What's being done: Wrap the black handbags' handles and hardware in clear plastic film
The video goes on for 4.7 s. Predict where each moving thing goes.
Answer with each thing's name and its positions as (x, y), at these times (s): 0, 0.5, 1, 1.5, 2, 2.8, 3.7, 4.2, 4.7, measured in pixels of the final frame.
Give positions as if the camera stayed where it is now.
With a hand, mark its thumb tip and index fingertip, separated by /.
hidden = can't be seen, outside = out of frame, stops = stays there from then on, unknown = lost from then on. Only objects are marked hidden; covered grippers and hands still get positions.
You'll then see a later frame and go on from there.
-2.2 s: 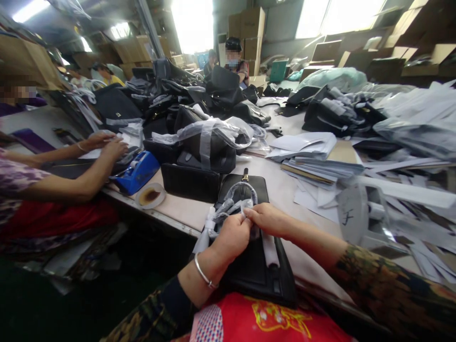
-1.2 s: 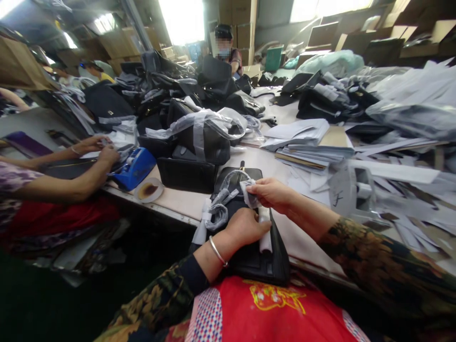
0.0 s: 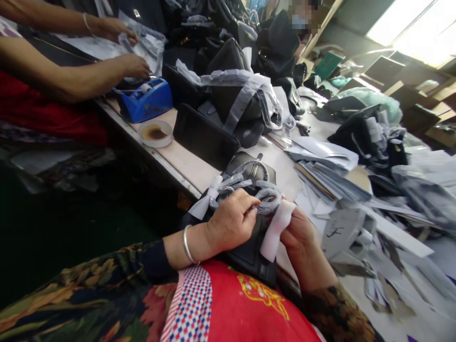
white foam wrap: (276, 230) (276, 229) (275, 228) (272, 226) (270, 226) (270, 226) (263, 224) (270, 224) (272, 222)
left hand: (255, 211)/(263, 208) (263, 214)/(262, 218) (270, 208)/(264, 207) (266, 206)/(267, 209) (264, 207)/(265, 209) (265, 213)/(267, 213) (268, 224)/(261, 226) (271, 222)/(264, 228) (272, 219)/(261, 222)
right hand: (276, 195)/(271, 195) (273, 198)/(267, 199) (266, 201)/(264, 202) (270, 186)/(268, 199) (264, 188)/(264, 191) (271, 187)/(268, 199) (262, 211)/(267, 223) (270, 218)/(277, 227) (274, 213)/(270, 227)

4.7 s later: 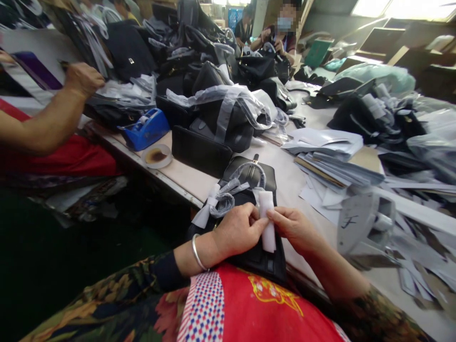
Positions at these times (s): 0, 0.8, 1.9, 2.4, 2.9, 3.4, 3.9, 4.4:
black handbag with wrapped straps: (241, 220) (238, 218) (247, 223) (253, 223) (274, 236) (289, 213) (292, 209) (296, 205)
white foam wrap: (267, 220) (266, 217) (270, 216) (279, 217) (328, 221) (337, 216) (331, 215) (325, 214)
left hand: (267, 217)/(258, 222) (272, 208)/(274, 214) (286, 216)/(276, 222) (291, 222)/(274, 232) (349, 233)/(309, 234) (348, 234)/(314, 232) unknown
right hand: (266, 211)/(268, 226) (265, 211)/(265, 225) (267, 217)/(256, 210) (287, 224)/(287, 199) (287, 265)/(289, 258) (286, 254)/(281, 237) (454, 297)/(450, 292) outside

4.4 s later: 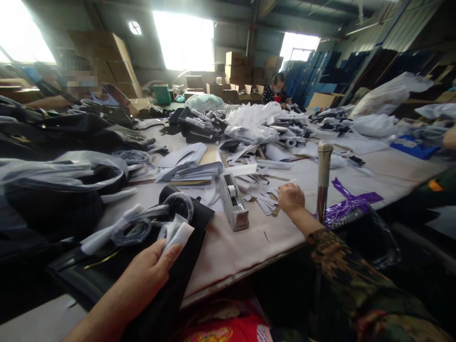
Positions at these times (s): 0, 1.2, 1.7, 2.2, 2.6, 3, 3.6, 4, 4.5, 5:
black handbag with wrapped straps: (139, 261) (132, 266) (132, 267) (132, 268) (131, 268) (131, 268) (132, 267) (130, 268) stops
thin cardboard strip: hidden hidden hidden hidden hidden hidden hidden hidden (253, 201) (271, 220)
right hand: (280, 192)/(280, 192) (270, 213)/(273, 217) (267, 207)/(268, 205) (262, 206)/(262, 192) (261, 206)/(261, 192) (262, 202)/(266, 198) (269, 181)/(270, 178) (273, 190)/(272, 190) (255, 204)/(252, 198) (264, 209)/(268, 201)

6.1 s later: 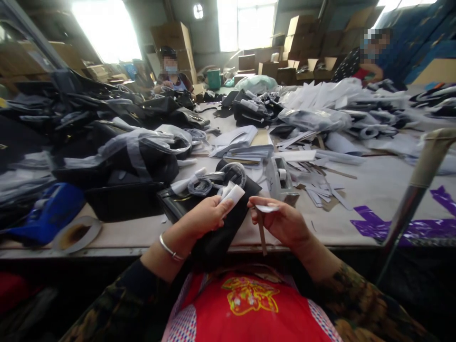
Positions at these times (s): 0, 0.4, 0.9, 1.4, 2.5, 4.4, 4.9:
black handbag with wrapped straps: (208, 209) (211, 214) (213, 213) (210, 212) (203, 217) (205, 195) (198, 203)
white foam wrap: (232, 199) (222, 197) (219, 203) (230, 208) (227, 210) hidden hidden
thin cardboard strip: (261, 228) (234, 252) (234, 208) hidden hidden hidden hidden
left hand: (239, 199)/(230, 210) (223, 194)/(223, 208) (221, 196)/(220, 211) (235, 210)/(228, 224) (228, 210)/(222, 224) unknown
right hand: (270, 201)/(255, 201) (236, 255)/(236, 259) (235, 212)/(234, 215) (227, 215)/(233, 219) (226, 224)/(229, 229) (217, 220)/(224, 217) unknown

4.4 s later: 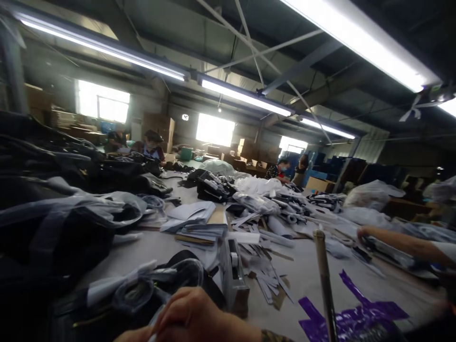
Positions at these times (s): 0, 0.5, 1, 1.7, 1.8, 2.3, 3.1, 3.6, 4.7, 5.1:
black handbag with wrapped straps: (139, 304) (123, 324) outside outside outside outside outside outside outside (131, 316)
white foam wrap: hidden hidden hidden outside outside outside outside outside (169, 331) (169, 327)

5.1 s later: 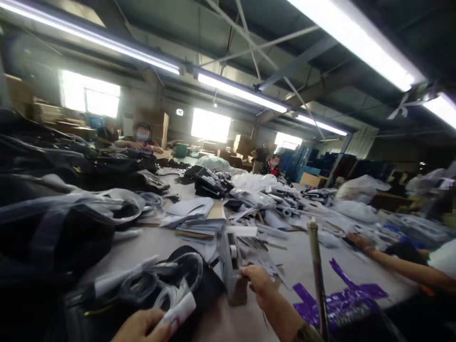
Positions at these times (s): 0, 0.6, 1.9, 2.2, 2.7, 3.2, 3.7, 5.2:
black handbag with wrapped straps: (142, 304) (129, 333) (136, 341) (135, 341) (133, 340) outside (142, 340) outside
white foam wrap: (178, 313) (174, 321) (183, 325) (185, 325) (176, 312) (169, 311) outside (189, 319)
left hand: (188, 316)/outside (183, 324)/outside outside outside (172, 322)/outside (174, 319)/outside (103, 269)/(92, 274) (91, 326)/outside
right hand: (241, 266)/(243, 277) (243, 295)/(247, 307) outside outside (167, 338)/(170, 341) (177, 327)/(161, 315) outside (190, 295)/(190, 308)

